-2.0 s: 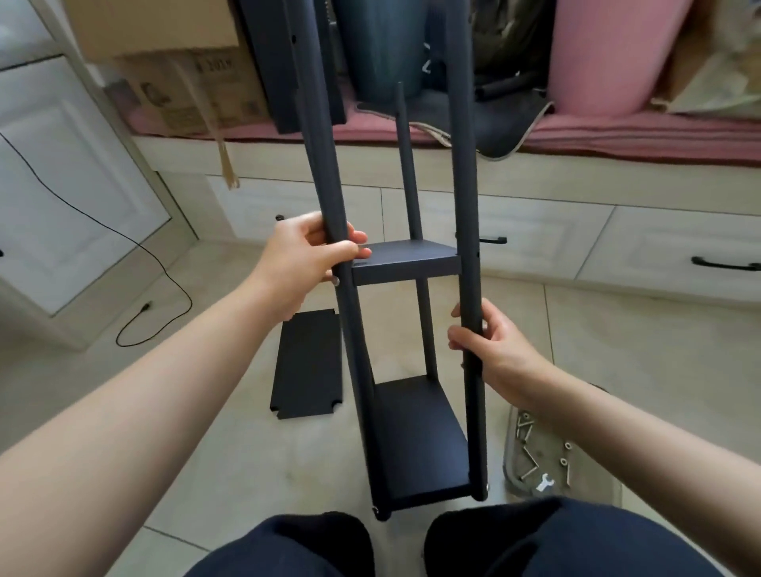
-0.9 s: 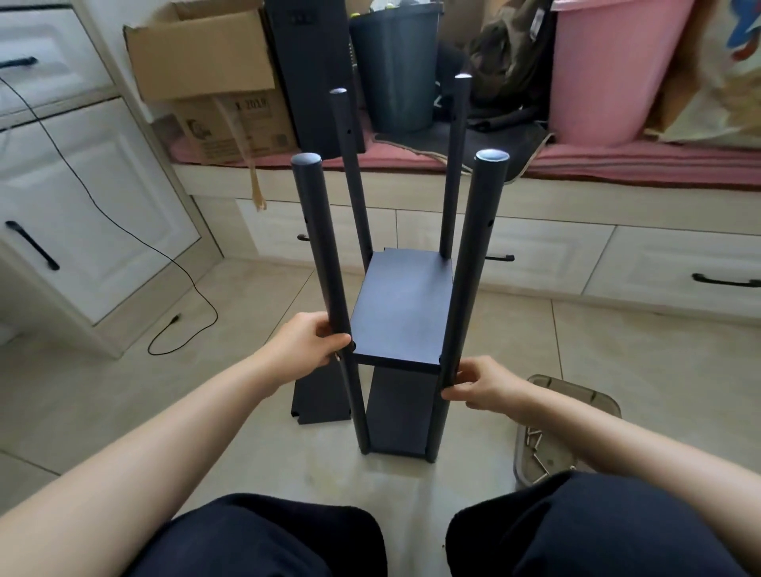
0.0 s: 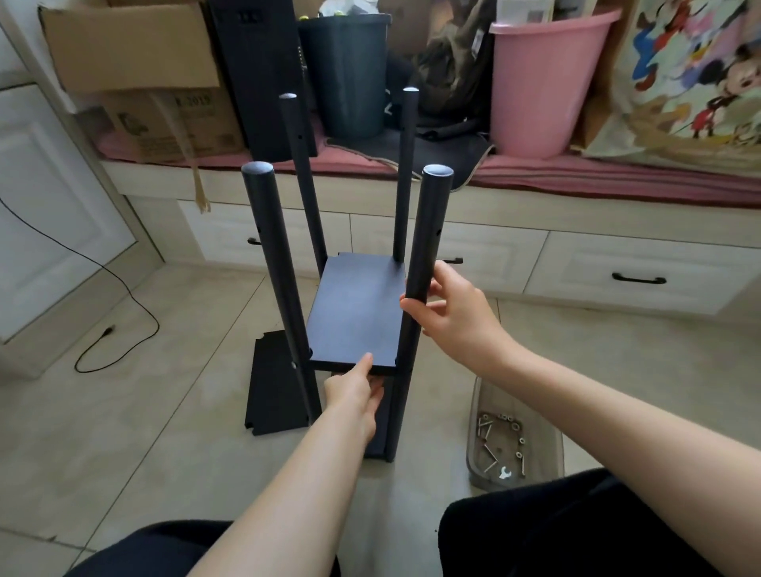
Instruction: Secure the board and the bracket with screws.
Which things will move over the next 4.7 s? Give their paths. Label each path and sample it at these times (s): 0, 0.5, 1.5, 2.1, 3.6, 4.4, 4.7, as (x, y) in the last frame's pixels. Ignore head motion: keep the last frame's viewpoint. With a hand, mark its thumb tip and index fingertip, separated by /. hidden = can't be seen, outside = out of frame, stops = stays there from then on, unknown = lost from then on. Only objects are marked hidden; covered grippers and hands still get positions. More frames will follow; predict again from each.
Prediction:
black four-post shelf rack: (358, 309) (355, 310) (355, 305) (361, 305) (365, 303) (374, 307) (379, 307)
left hand: (374, 360)/(372, 361) (366, 364)/(365, 360) (366, 360)/(367, 357) (374, 362)/(373, 358) (416, 369)/(396, 325) (425, 364)/(400, 335) (423, 366)/(400, 337)
right hand: (403, 298)/(409, 286) (401, 300)/(404, 281) (400, 301)/(407, 289) (408, 300)/(413, 285) (416, 312)/(414, 288) (508, 447)/(504, 443) (489, 445)/(494, 444)

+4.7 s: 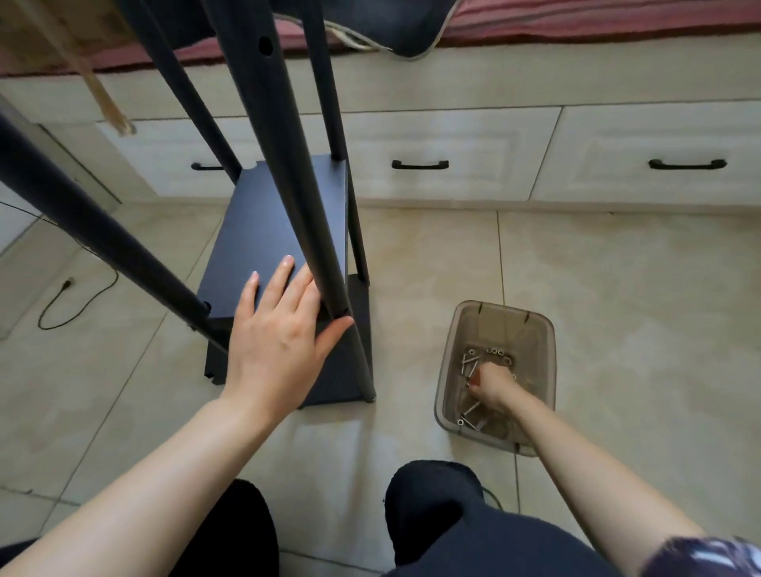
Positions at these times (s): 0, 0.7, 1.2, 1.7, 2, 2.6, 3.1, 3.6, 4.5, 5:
black four-post shelf rack: (278, 236) (272, 235) (261, 239) (267, 238) (264, 238) (263, 236) (265, 235) (267, 235) (261, 236) (258, 236)
silver screw: hidden hidden (399, 323) (360, 320) (362, 317) (360, 324) (359, 318) (356, 313) stops
left hand: (343, 314)/(323, 275) (334, 323)/(324, 280) (274, 316)/(293, 332) (327, 309)/(332, 304) (322, 307)/(332, 298) (327, 307)/(329, 297) (322, 301)/(329, 292) (326, 301)/(333, 291) (314, 299)/(331, 293) (308, 298)/(327, 293)
right hand: (470, 385)/(478, 383) (475, 372)/(479, 370) (406, 322)/(413, 321) (359, 334)/(374, 331) (360, 334)/(375, 332) (355, 344)/(373, 343) (354, 329)/(369, 330) (350, 323)/(368, 321) (350, 323)/(367, 323) (344, 329)/(365, 323)

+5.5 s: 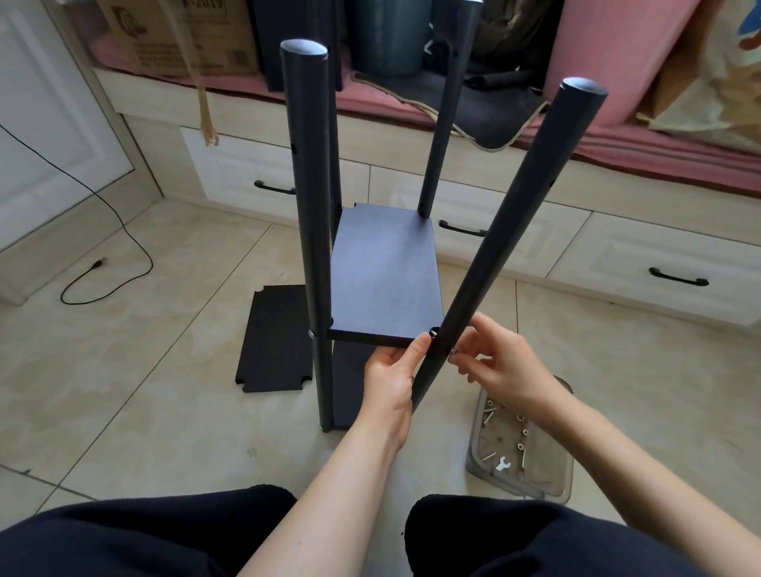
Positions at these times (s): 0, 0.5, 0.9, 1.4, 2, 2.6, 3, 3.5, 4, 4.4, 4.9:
black four-post shelf rack: (385, 271) (384, 266) (386, 266) (377, 271) (375, 274) (373, 275) (375, 275) (370, 276) (377, 270) stops
silver screw: (452, 352) (445, 359) (442, 361) (439, 362) (435, 364) (433, 366) hidden hidden hidden hidden hidden
left hand: (425, 333)/(429, 332) (423, 326)/(427, 330) (426, 330)/(431, 333) (415, 338)/(423, 342) (419, 340)/(427, 347) (409, 343)/(419, 350) (414, 343)/(420, 343) (407, 352)/(404, 346) (422, 373)/(397, 314) (431, 364)/(418, 322) (427, 354)/(424, 324)
right hand: (452, 356)/(443, 328) (445, 362)/(431, 338) (445, 360)/(434, 330) (435, 365)/(428, 333) (434, 366)/(421, 343) (430, 368)/(422, 344) (429, 364)/(422, 338) (421, 373)/(405, 315) (425, 371)/(412, 320) (429, 360)/(411, 314) (414, 297)/(417, 308)

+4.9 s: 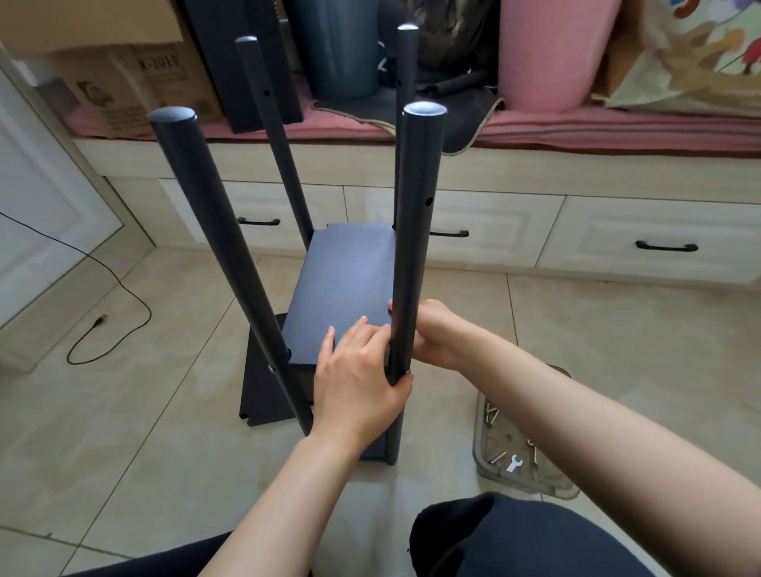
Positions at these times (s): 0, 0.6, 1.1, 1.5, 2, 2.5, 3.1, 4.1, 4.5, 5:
black four-post shelf rack: (347, 285) (337, 289) (353, 293) (367, 291) (377, 290) (368, 292) (361, 289) (276, 303) (202, 338) (191, 376)
silver screw: hidden hidden hidden (402, 370) (408, 368) (403, 367) (404, 367) (310, 375) (218, 409) (209, 439)
left hand: (405, 366)/(398, 336) (406, 365)/(390, 312) (405, 367)/(392, 321) (407, 365)/(393, 315) (412, 362)/(399, 314) (406, 361)/(397, 312) (413, 368)/(397, 303) (314, 376)/(301, 312) (222, 414)/(206, 354) (212, 440)/(195, 397)
right hand: (388, 311)/(390, 322) (386, 309)/(379, 321) (510, 403)/(504, 404) (521, 435)/(523, 439) (529, 438)/(518, 432) (529, 440)/(517, 430) (412, 341)/(414, 351) (318, 356)/(324, 365) (245, 378)/(257, 379) (232, 399)/(245, 398)

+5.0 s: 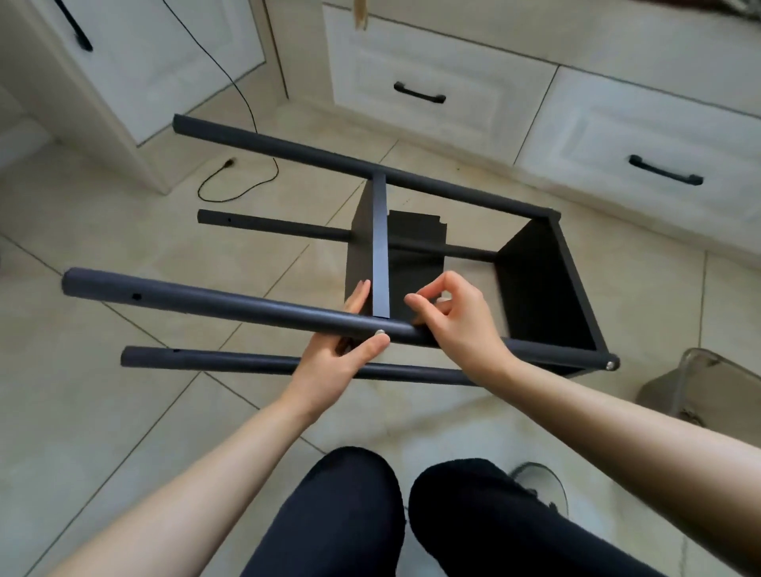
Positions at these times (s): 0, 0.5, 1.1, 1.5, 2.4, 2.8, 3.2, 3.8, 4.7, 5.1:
black four-post shelf rack: (371, 252) (370, 275) (365, 290) (364, 291) (364, 300) (355, 299) stops
silver screw: (380, 332) (376, 357) (369, 382) (368, 379) (374, 404) stops
small silver nut: (415, 296) (407, 319) (402, 340) (402, 341) (407, 356) (400, 354) (379, 357) hidden hidden hidden
left hand: (390, 336)/(367, 279) (384, 359)/(361, 307) (374, 382)/(345, 345) (374, 373)/(327, 396) (382, 403)/(375, 350) (387, 402)/(379, 354) (387, 400)/(384, 351) (386, 400)/(381, 355) stops
right hand: (405, 295)/(420, 299) (400, 320)/(413, 318) (392, 340)/(407, 341) (390, 339)/(408, 342) (394, 356)/(413, 358) (393, 355)/(402, 360) (378, 358)/(379, 361) (373, 377)/(368, 378) (374, 378)/(379, 379) (373, 378)/(377, 380)

